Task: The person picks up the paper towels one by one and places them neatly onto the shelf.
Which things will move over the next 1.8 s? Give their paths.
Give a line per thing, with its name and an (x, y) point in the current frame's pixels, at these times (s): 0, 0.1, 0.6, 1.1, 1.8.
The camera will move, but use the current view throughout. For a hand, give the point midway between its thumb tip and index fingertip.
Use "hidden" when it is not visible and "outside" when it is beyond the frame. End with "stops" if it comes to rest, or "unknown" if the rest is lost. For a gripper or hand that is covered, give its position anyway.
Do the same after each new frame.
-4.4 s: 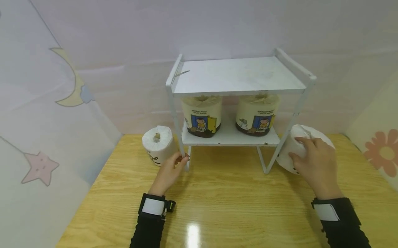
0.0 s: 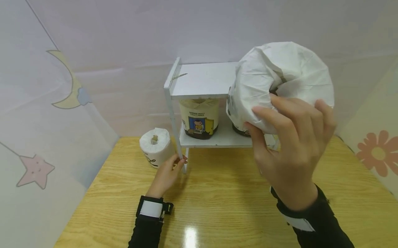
white wrapped toilet paper roll: (280, 90) (280, 86) (275, 70) (274, 66) (268, 65)
right hand: (256, 113) (257, 107) (253, 88) (260, 73) (256, 48)

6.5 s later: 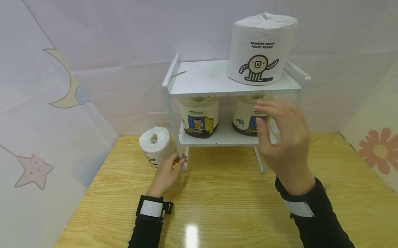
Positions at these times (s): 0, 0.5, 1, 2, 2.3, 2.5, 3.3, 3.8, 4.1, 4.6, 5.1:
right hand: (264, 112) (274, 130) (289, 135) (282, 152) (271, 157) (270, 158) stops

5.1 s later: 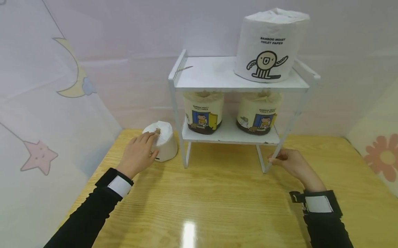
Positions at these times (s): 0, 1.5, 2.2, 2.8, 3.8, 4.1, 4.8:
white wrapped toilet paper roll: (160, 141) (157, 143) (155, 146) (153, 150) (148, 161) (148, 163) (161, 169)
left hand: (160, 143) (159, 148) (158, 152) (155, 157) (149, 171) (148, 174) (163, 181)

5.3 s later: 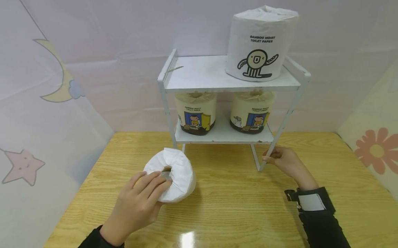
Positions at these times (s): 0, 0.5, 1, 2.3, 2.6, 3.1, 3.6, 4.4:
white wrapped toilet paper roll: (170, 175) (176, 176) (179, 170) (181, 146) (182, 137) (183, 118) (185, 100) (183, 84)
left hand: (169, 188) (174, 188) (175, 183) (173, 163) (174, 155) (176, 137) (181, 123) (180, 107)

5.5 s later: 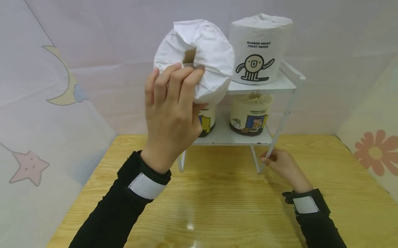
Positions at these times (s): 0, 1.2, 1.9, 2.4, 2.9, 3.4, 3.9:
white wrapped toilet paper roll: (194, 63) (196, 60) (196, 60) (198, 56) (199, 54) stops
left hand: (206, 81) (206, 56) (205, 47) (209, 42) stops

